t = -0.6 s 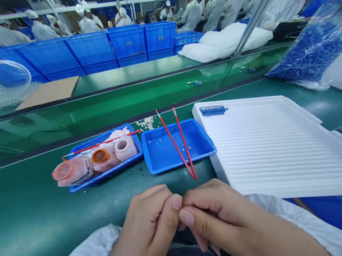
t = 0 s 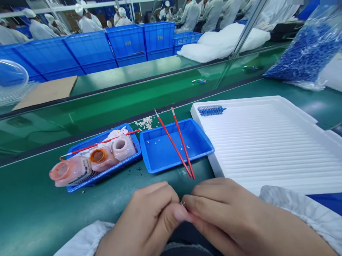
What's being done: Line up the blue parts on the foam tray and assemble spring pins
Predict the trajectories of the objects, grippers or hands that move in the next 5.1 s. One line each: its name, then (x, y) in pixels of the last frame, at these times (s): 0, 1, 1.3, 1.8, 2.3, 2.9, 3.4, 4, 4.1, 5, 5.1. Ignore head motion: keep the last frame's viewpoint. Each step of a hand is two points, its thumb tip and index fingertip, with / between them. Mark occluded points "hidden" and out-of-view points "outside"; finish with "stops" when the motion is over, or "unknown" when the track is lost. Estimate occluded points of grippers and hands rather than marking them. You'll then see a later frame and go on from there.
tangled small metal springs: (183, 205) (183, 201) (188, 207) (188, 206) (184, 200) (183, 195) (183, 191) (182, 190) (181, 188) stops
left hand: (195, 197)/(174, 226) (194, 180)/(169, 215) (189, 183)/(171, 226) (186, 184)/(167, 228) (195, 183)/(173, 222) (182, 182)/(175, 210) (183, 175)/(175, 206) (178, 179)/(173, 205) (182, 173)/(169, 201) (181, 176)/(169, 208) (185, 173)/(166, 204)
right hand: (193, 201)/(191, 227) (211, 214)/(182, 203) (182, 210)/(188, 230) (195, 206)/(194, 229) (214, 207)/(191, 212) (201, 194)/(190, 207) (195, 187)/(186, 195) (189, 191)/(202, 209) (188, 189)/(190, 202) (186, 192)/(189, 212) (190, 193)/(184, 200)

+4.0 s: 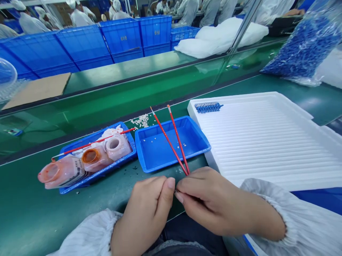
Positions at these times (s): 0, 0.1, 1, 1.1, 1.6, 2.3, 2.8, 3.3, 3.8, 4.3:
tangled small metal springs: (176, 191) (175, 189) (174, 194) (172, 192) (175, 198) (180, 204) (180, 203) (186, 206) (180, 191) hidden
left hand: (172, 179)/(166, 206) (175, 174)/(162, 203) (174, 177)/(162, 211) (178, 174)/(159, 207) (186, 177)/(163, 213) (179, 180)/(164, 223) (188, 180)/(166, 223) (192, 191)/(172, 225) (177, 176)/(165, 204) (169, 189)/(172, 215)
right hand: (182, 192)/(195, 210) (182, 191)/(184, 202) (179, 194)/(183, 214) (183, 195)/(178, 201) (187, 201)/(180, 194) (189, 206)/(208, 231) (204, 218)/(179, 198) (196, 195)/(185, 196) (197, 196)/(183, 188) (178, 201)/(190, 215)

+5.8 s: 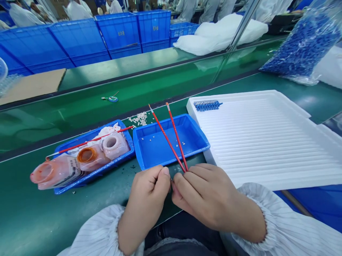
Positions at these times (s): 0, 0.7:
left hand: (165, 168)/(160, 191) (153, 175)/(164, 200)
right hand: (173, 184)/(180, 194) (169, 188)/(170, 203)

